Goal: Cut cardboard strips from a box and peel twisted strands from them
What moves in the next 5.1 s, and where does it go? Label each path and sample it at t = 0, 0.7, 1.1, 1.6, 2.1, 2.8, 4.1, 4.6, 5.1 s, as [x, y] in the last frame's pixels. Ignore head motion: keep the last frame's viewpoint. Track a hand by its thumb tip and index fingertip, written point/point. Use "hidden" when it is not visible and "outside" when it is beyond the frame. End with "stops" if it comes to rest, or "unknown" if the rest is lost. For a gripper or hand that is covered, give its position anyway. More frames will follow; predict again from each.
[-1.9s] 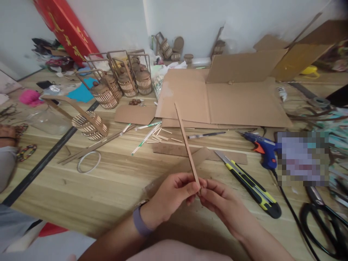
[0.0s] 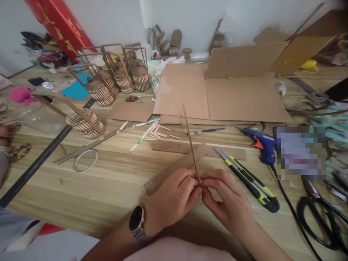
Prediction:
narrow corrugated cardboard strip: [191, 145] [200, 148] [194, 153] [195, 153] [198, 156] [199, 157] [201, 163] [200, 164] [199, 169]
left hand: [199, 188]/[200, 192] [194, 189]/[196, 196] [204, 191]/[199, 192] [196, 189]/[197, 197] [200, 186]/[196, 191] [197, 184]/[197, 192] [194, 191]/[194, 199] [199, 187]/[198, 197] [203, 190]/[199, 195]
right hand: [204, 185]/[202, 188] [206, 190]/[202, 192] [206, 188]/[202, 188] [208, 188]/[204, 191] [208, 187]/[205, 190] [206, 186]/[204, 187] [214, 187]/[205, 191] [208, 186]/[206, 189] [211, 188]/[208, 186]

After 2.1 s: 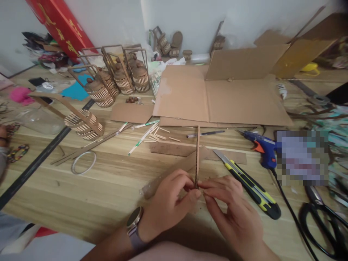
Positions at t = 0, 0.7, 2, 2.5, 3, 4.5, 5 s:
narrow corrugated cardboard strip: [197, 159] [199, 161] [200, 167] [199, 168] [198, 174] [204, 164] [200, 165]
thin curled brown paper strip: hidden hidden hidden hidden hidden [204, 194] [212, 197]
left hand: [199, 191]/[196, 196] [196, 188]/[196, 197] [194, 196]/[193, 204] [198, 192]/[197, 202] [202, 195]/[198, 200] [196, 186]/[203, 196] [197, 185]/[202, 192]

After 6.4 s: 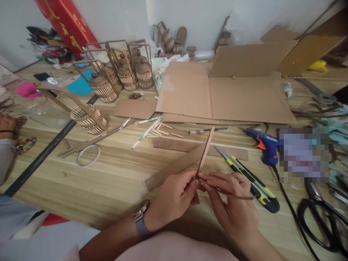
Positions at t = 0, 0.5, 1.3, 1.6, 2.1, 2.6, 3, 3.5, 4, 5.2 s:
thin curled brown paper strip: [227, 194] [228, 194] [231, 190] [231, 195] [233, 191] [240, 193] [239, 193] [239, 193] [244, 191] [249, 196]
left hand: [201, 180]/[204, 189] [201, 179]/[206, 185] [203, 182]/[209, 186] [203, 181]/[208, 187] [204, 181]/[209, 188] [204, 182]/[211, 186] [203, 181]/[208, 188] [202, 179]/[207, 188] [202, 179]/[208, 186] [202, 180]/[205, 190]

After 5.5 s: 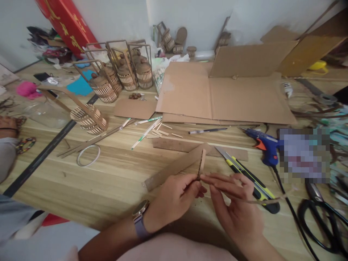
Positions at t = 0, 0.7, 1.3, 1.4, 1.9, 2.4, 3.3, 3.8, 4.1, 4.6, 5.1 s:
narrow corrugated cardboard strip: [199, 176] [199, 177] [200, 177] [199, 177] [200, 177] [197, 175] [198, 176] [199, 177] [197, 176] [204, 184] [207, 187]
thin curled brown paper strip: [256, 202] [261, 201] [262, 197] [264, 197] [268, 196] [264, 186] [269, 187] [271, 195] [274, 195] [281, 170] [247, 145]
left hand: [204, 183]/[207, 190] [205, 183]/[208, 191] [202, 183]/[210, 189] [203, 183]/[209, 189] [202, 183]/[209, 191] [201, 181]/[205, 189] [202, 182]/[203, 193] [201, 183]/[207, 191] [200, 180]/[204, 189] [205, 183]/[206, 194] [217, 200]/[199, 216]
right hand: [211, 184]/[209, 186] [214, 183]/[208, 187] [212, 184]/[207, 181] [212, 184]/[207, 183] [213, 182]/[206, 183] [207, 183]/[202, 181] [210, 184]/[207, 184] [211, 183]/[205, 180] [209, 184]/[207, 187] [234, 171]/[232, 175] [260, 163]/[265, 159]

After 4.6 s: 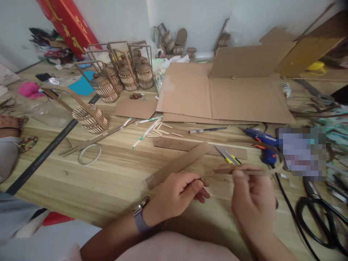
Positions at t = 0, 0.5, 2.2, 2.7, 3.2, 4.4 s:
narrow corrugated cardboard strip: [203, 183] [209, 189] [130, 148] stops
thin curled brown paper strip: [278, 167] [244, 143] stops
wide cardboard strip: [179, 165] [179, 165] [179, 165] [179, 165] [189, 158] [192, 169]
wide cardboard strip: [198, 148] [198, 148] [198, 148] [198, 148] [198, 148] [205, 144]
yellow and black utility knife: [233, 160] [233, 160] [233, 160] [233, 160] [233, 160] [275, 188]
left hand: [204, 180]/[206, 191] [216, 196]/[199, 212] unknown
right hand: [233, 168]/[231, 172] [258, 160]/[263, 157] unknown

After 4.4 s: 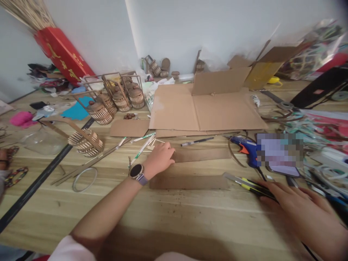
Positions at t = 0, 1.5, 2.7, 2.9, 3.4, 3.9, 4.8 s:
wide cardboard strip: [189, 182] [196, 198] [190, 188] stops
wide cardboard strip: [197, 155] [192, 186] [190, 178] stops
yellow and black utility knife: [260, 191] [272, 202] stops
left hand: [173, 161]/[173, 155] [159, 201]/[160, 206] [161, 186]/[169, 173] [161, 185]/[170, 176] [159, 185]/[168, 177] [149, 185]/[159, 181] [148, 186]/[158, 184]
right hand: [263, 193]/[254, 184] [231, 203]/[225, 199] [219, 184]/[212, 171] [221, 183]/[212, 169] [229, 183]/[219, 171] [230, 185]/[219, 173] [230, 187]/[218, 177]

